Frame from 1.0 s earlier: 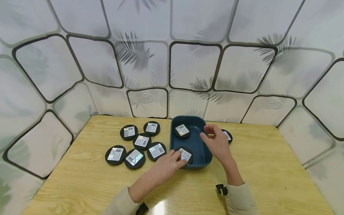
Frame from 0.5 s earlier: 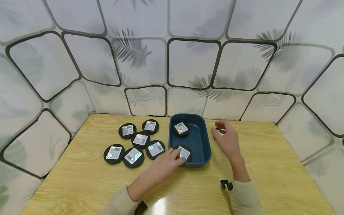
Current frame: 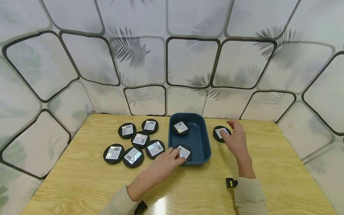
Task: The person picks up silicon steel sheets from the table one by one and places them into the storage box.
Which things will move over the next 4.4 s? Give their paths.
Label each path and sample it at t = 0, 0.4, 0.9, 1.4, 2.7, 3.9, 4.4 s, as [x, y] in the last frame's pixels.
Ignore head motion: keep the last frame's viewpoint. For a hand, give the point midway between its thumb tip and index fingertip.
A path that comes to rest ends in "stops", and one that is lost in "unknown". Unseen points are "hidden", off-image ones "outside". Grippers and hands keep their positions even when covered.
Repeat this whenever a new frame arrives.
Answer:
right hand: [224, 126] [229, 126] [227, 127] [224, 129] [229, 132] [228, 133] [227, 135]

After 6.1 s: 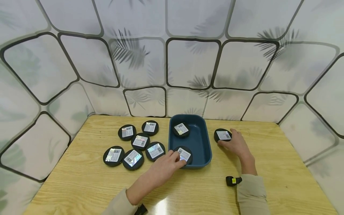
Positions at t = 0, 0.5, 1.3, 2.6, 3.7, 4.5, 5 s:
black round silicon steel sheet with white label: [223, 136] [222, 136] [219, 130] [197, 139] [196, 140] [196, 141] [195, 143]
right hand: [224, 135] [224, 135] [222, 130] [199, 138] [198, 139] [197, 140] [197, 142]

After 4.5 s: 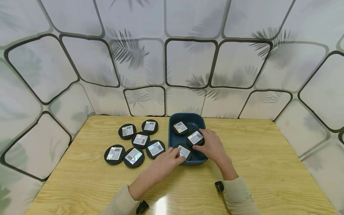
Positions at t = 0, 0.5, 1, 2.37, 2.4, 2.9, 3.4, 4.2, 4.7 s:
right hand: [196, 138] [196, 139] [196, 141] [194, 140] [194, 140] [196, 140] [198, 152] [200, 164] [199, 164]

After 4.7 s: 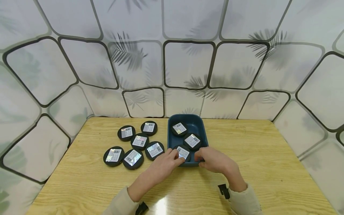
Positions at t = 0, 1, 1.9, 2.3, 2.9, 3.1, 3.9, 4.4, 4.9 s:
left hand: [181, 161] [181, 161] [181, 163] [181, 164] [176, 154] [169, 148] [160, 152] stops

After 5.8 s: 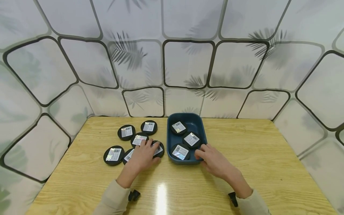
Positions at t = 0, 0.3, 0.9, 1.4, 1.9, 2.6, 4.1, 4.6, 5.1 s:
black round silicon steel sheet with white label: [155, 150] [155, 150] [155, 151] [154, 146] [153, 142] [159, 143] [177, 146] [179, 146] [179, 148]
left hand: [160, 150] [160, 150] [161, 150] [159, 144] [157, 140] [164, 142] [181, 146] stops

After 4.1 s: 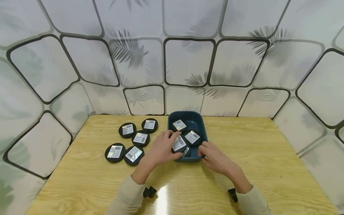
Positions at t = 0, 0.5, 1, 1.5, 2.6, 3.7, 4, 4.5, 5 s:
left hand: [182, 143] [184, 144] [184, 145] [184, 145] [185, 146] [182, 147] [179, 144] [164, 137] [145, 137]

